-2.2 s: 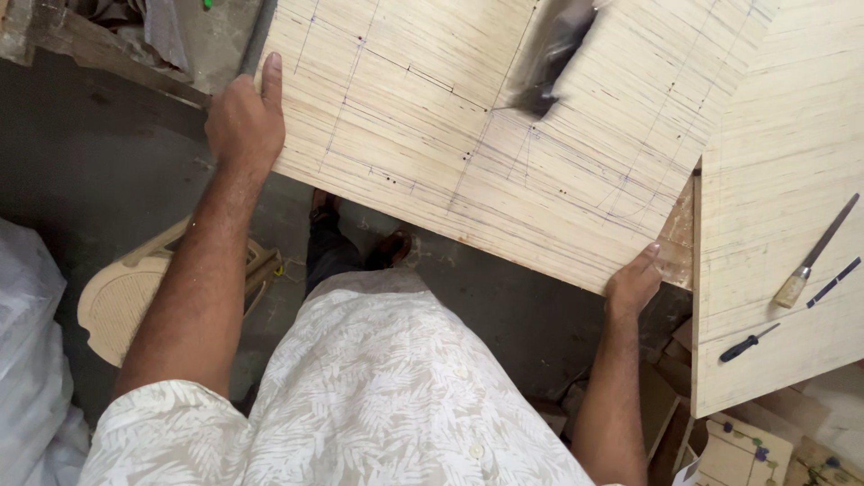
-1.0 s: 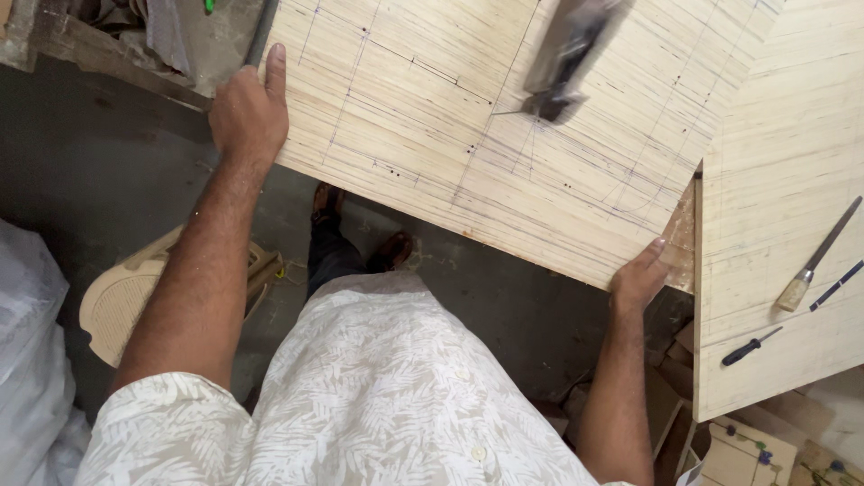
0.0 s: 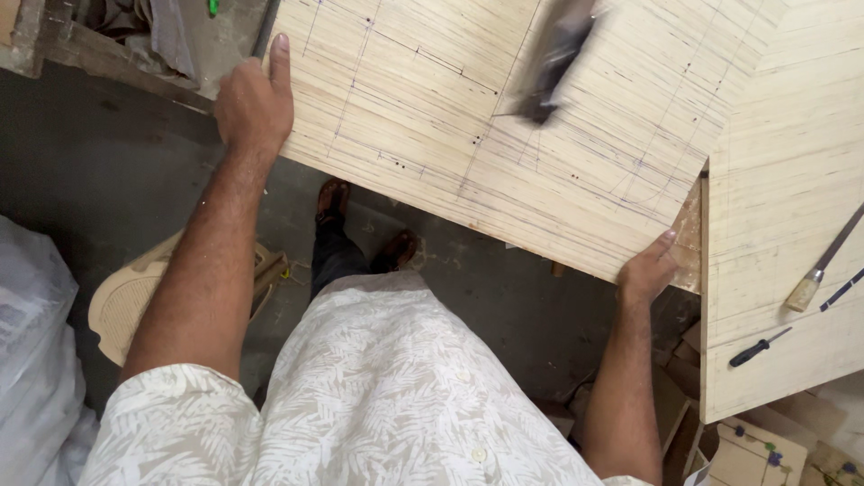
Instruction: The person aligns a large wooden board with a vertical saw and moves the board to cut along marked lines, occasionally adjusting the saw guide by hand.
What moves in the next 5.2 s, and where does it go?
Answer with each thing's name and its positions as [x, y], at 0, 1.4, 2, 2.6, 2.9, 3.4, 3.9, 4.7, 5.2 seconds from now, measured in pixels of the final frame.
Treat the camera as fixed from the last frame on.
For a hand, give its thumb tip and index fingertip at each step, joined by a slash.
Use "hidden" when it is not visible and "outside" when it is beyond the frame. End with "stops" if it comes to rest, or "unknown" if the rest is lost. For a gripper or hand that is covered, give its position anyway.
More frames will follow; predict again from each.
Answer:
large plywood board with marked lines: [508, 89] [516, 80] [512, 83] [492, 68] [485, 67] [490, 64] [515, 65] [516, 57] [514, 53]
left hand: [284, 41]/[273, 91] [292, 24]/[275, 65] [296, 23]/[283, 71] [286, 88]/[281, 129] [287, 110]/[286, 150] [283, 74]/[278, 117] [303, 17]/[290, 68] outside/[287, 46] outside/[279, 40]
right hand: [672, 232]/[641, 240] [695, 218]/[662, 228] [691, 194]/[656, 212] [702, 119]/[682, 169] [708, 95]/[693, 149] [699, 126]/[675, 170] [689, 180]/[660, 200] [676, 191]/[643, 214] [676, 188]/[654, 204]

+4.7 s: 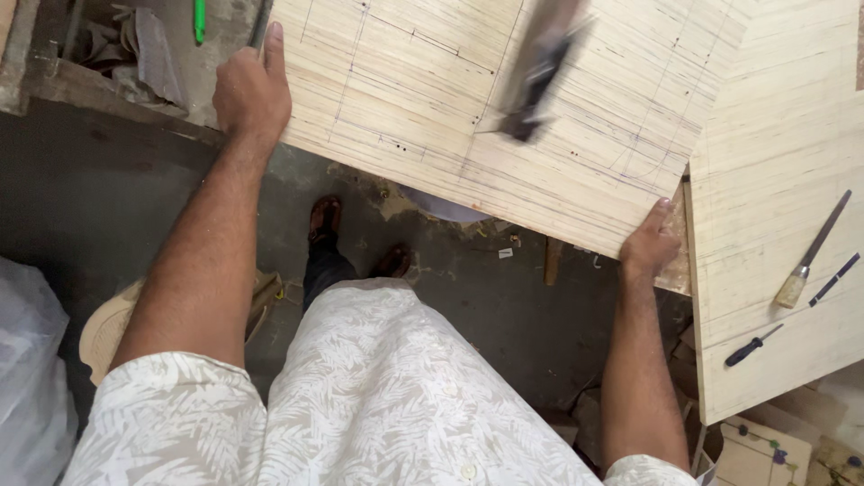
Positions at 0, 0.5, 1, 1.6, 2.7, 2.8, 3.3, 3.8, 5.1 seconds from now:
left hand: [277, 31]/[271, 75] [273, 28]/[262, 70] [274, 27]/[261, 64] [276, 26]/[262, 59] [280, 24]/[265, 49] [280, 24]/[265, 49] [279, 25]/[263, 46] [278, 27]/[260, 42] outside/[268, 39]
right hand: [665, 202]/[633, 225] [664, 199]/[643, 214] [657, 201]/[631, 220] [665, 198]/[632, 221] [665, 196]/[635, 208] [666, 195]/[638, 205] [667, 195]/[637, 211] [671, 189]/[642, 205] [677, 172]/[661, 189]

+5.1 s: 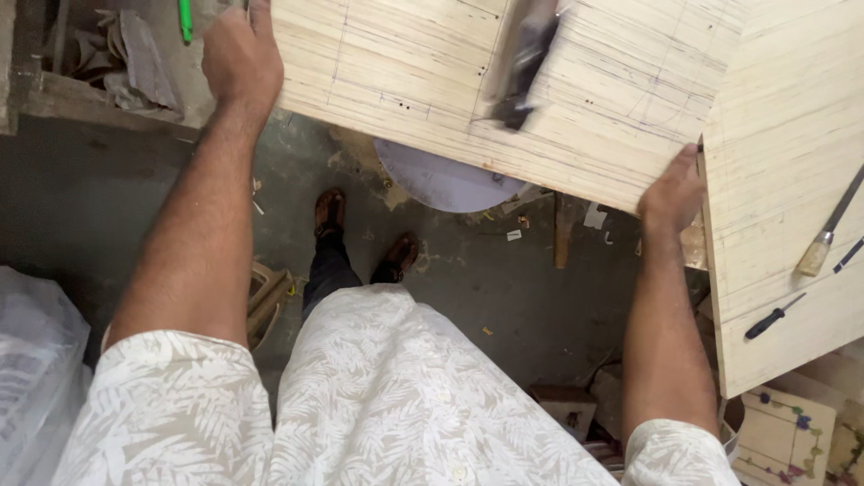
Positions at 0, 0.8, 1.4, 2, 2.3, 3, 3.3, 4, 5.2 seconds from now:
large plywood board with marked lines: [497, 57] [466, 25] [373, 48] [298, 103] [297, 103] [283, 86] [279, 84] [270, 82] [267, 89]
left hand: outside/[257, 36] [252, 37]/[252, 90] [316, 214]/[306, 222] [401, 283]/[408, 278] [411, 280]/[413, 272] [421, 288]/[419, 272] [420, 287]/[417, 270] stops
right hand: [688, 146]/[672, 164] [487, 95]/[541, 57] [496, 72]/[526, 20] [505, 98]/[524, 93] [507, 118]/[516, 102] [515, 114]/[523, 93] [513, 110]/[531, 79] [515, 109]/[531, 77] [514, 112]/[549, 84]

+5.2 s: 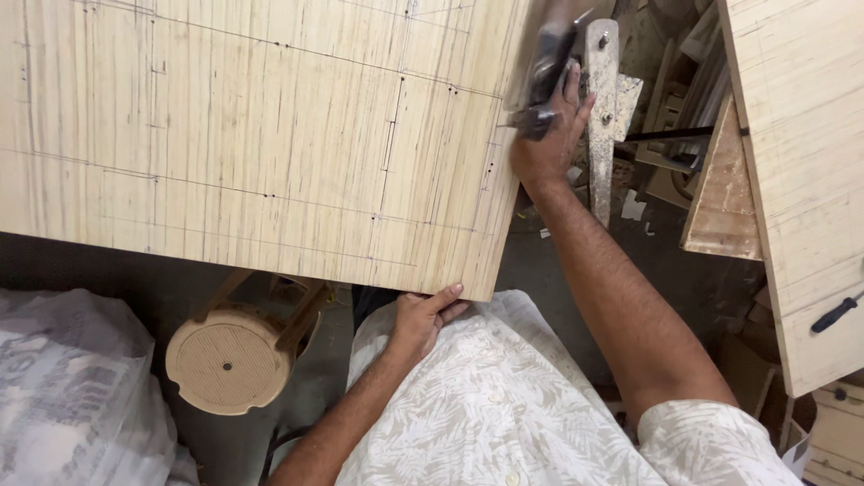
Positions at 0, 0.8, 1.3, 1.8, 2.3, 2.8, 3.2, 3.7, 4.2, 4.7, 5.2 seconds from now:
large plywood board with marked lines: [290, 115] [292, 119] [289, 120] [304, 106] [379, 83] [441, 61] [440, 58] [377, 75] [326, 92] [318, 100] [305, 106]
left hand: [455, 287]/[452, 272] [459, 284]/[456, 269] [457, 281]/[454, 267] [444, 278]/[441, 262] [386, 237]/[388, 226] [347, 174]/[344, 158] [359, 182]/[351, 159] [397, 227]/[389, 205] [448, 262]/[443, 243] [458, 269]/[451, 255] [466, 269]/[461, 254]
right hand: [536, 106]/[572, 74] [531, 98]/[546, 53] [541, 100]/[555, 55] [532, 102]/[563, 57] [533, 101]/[541, 55] [519, 116]/[526, 78] [526, 109]/[547, 64] [528, 102]/[536, 58] [562, 73]/[545, 42] [547, 83]/[544, 43] [524, 81]/[530, 44]

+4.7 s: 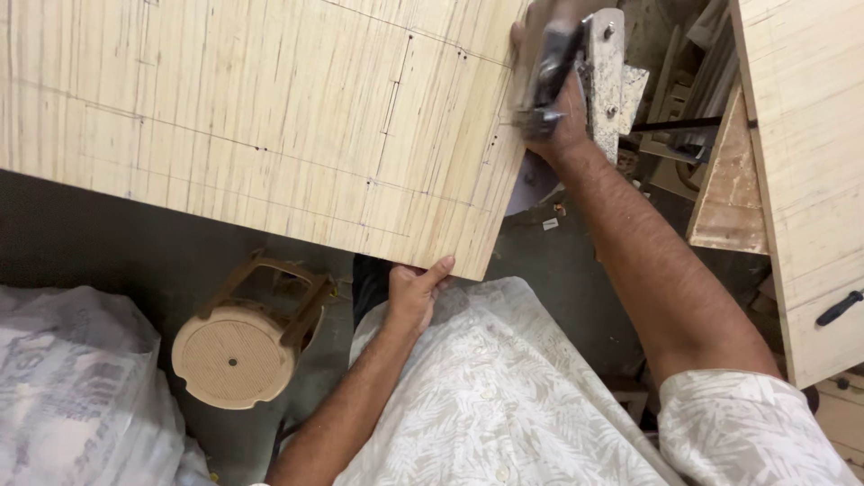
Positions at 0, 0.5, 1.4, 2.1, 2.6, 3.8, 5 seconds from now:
large plywood board with marked lines: [300, 89] [288, 96] [286, 90] [459, 19] [314, 54] [487, 41] [480, 68]
left hand: [449, 260]/[443, 245] [458, 260]/[453, 244] [459, 258]/[455, 243] [332, 143]/[329, 124] [442, 242]/[437, 225] [238, 49]/[249, 84] [229, 109]/[241, 139]
right hand: [535, 64]/[532, 23] [512, 64]/[518, 26] [529, 66]/[541, 23] [503, 97]/[519, 47] [537, 68]/[570, 33] [445, 206]/[484, 155] [429, 256]/[466, 208]

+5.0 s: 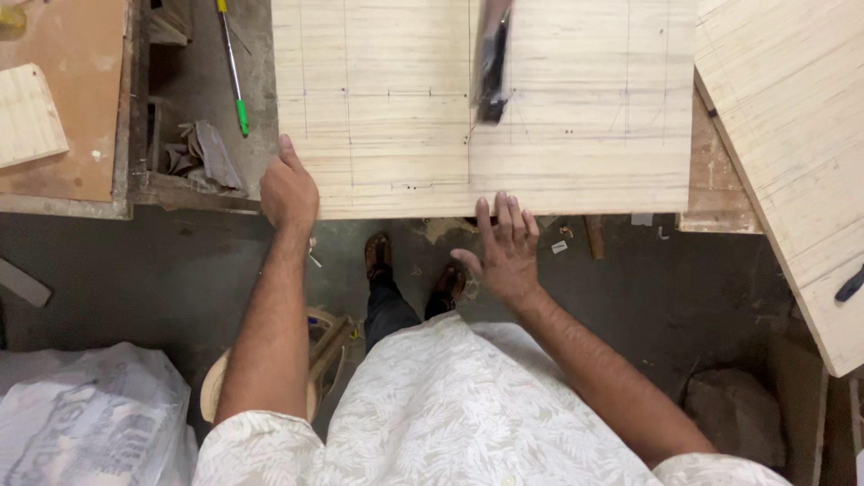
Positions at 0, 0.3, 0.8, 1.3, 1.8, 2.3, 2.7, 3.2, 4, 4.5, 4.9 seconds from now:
large plywood board with marked lines: [481, 84] [484, 90] [484, 102] [485, 108] [497, 112] [519, 124] [515, 127] [518, 118] [489, 93] stops
left hand: [284, 139]/[292, 167] [290, 154]/[297, 179] [290, 159]/[294, 186] [283, 136]/[285, 165] [272, 89]/[273, 118] [280, 45]/[272, 76] [280, 40]/[274, 63] [282, 49]/[278, 81] [286, 135]/[292, 166] stops
right hand: [455, 251]/[482, 202] [455, 267]/[483, 218] [605, 196]/[640, 183] [653, 200]/[652, 221] [629, 244]/[621, 252] [580, 304]/[557, 317] [572, 310]/[550, 319] [596, 291]/[583, 297] [689, 176]/[665, 207] [692, 158]/[672, 172] [698, 156]/[674, 184]

